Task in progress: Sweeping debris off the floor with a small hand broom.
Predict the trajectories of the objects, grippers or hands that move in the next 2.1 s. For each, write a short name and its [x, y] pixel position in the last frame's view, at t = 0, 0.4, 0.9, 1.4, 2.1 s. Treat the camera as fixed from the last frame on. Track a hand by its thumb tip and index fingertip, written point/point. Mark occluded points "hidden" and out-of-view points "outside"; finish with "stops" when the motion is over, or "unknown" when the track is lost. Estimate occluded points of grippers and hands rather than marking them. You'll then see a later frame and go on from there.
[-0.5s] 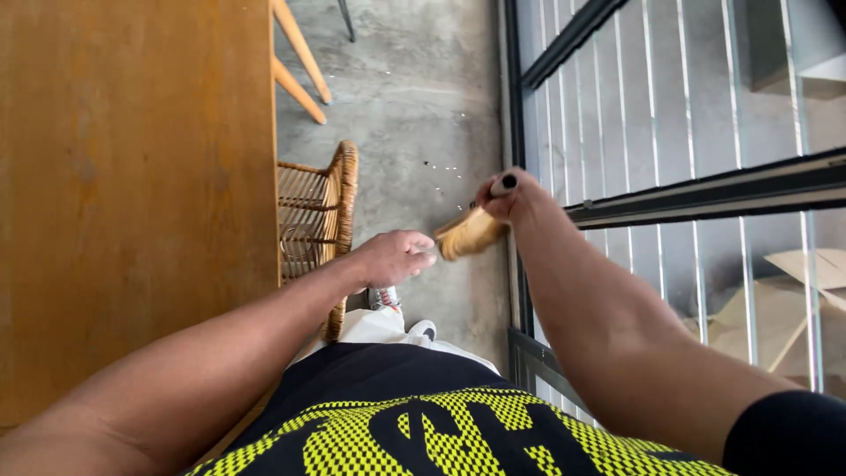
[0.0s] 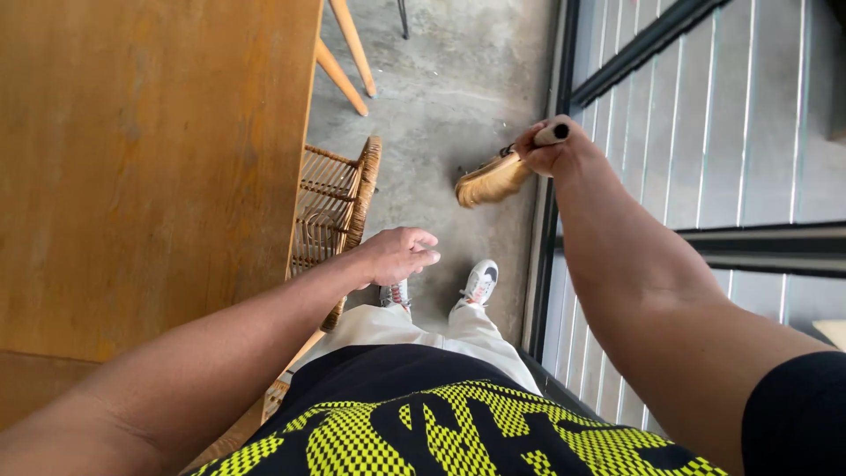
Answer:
small straw hand broom: [502, 171] [550, 138] [567, 190] [506, 291] outside
left hand: [436, 258]/[432, 244] [457, 246]/[445, 236] [480, 279]/[465, 266] [444, 305]/[431, 298] [480, 178]/[459, 186]
right hand: [521, 158]/[519, 157] [589, 142]/[581, 143] [618, 224]/[618, 238] [564, 257]/[570, 268] [601, 1]/[607, 5]

